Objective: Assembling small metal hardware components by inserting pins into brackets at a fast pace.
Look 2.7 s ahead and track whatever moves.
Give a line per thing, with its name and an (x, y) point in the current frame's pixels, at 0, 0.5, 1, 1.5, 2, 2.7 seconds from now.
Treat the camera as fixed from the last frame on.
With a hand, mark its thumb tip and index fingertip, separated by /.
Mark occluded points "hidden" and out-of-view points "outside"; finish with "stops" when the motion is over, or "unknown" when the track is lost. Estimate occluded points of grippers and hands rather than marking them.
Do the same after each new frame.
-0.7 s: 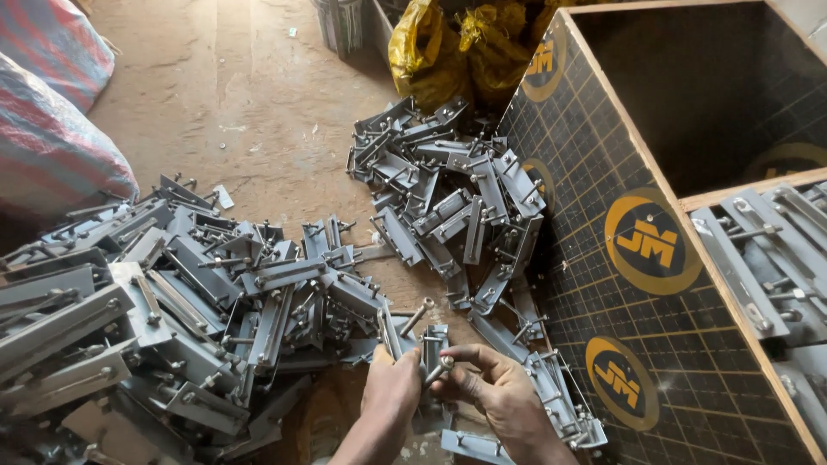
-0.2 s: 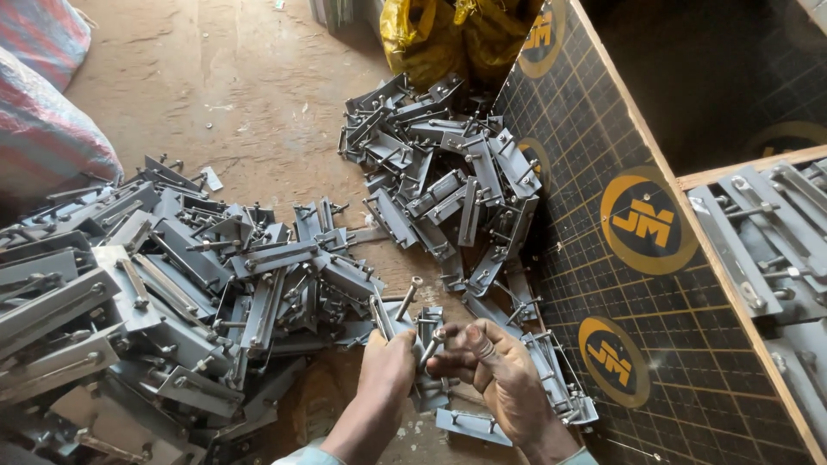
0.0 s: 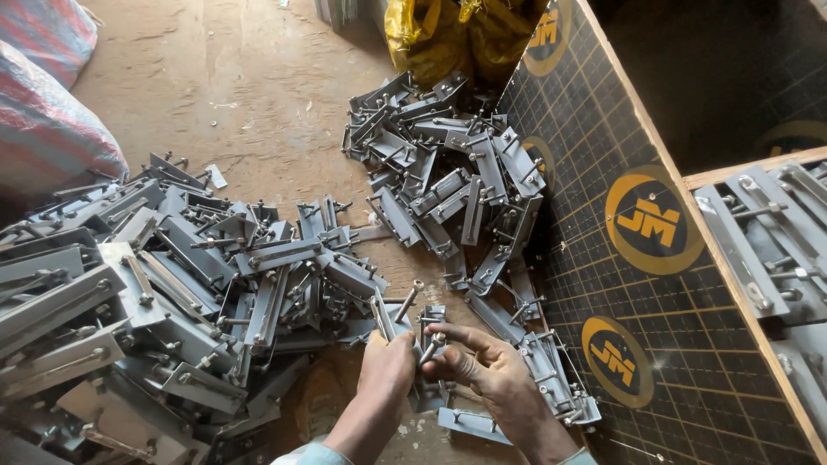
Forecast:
grey metal bracket with bolts: (398, 333) (400, 332) (405, 345) (408, 342) (407, 342) (416, 325)
left hand: (406, 335)/(408, 338) (409, 334)/(409, 336) (427, 351)/(405, 343) (435, 348)/(414, 338) (431, 349)/(412, 344) (446, 334)/(424, 331)
right hand: (450, 352)/(430, 332) (446, 351)/(450, 344) (454, 351)/(442, 345) (460, 343)/(447, 339) (459, 341)/(447, 339) (461, 339)/(453, 326)

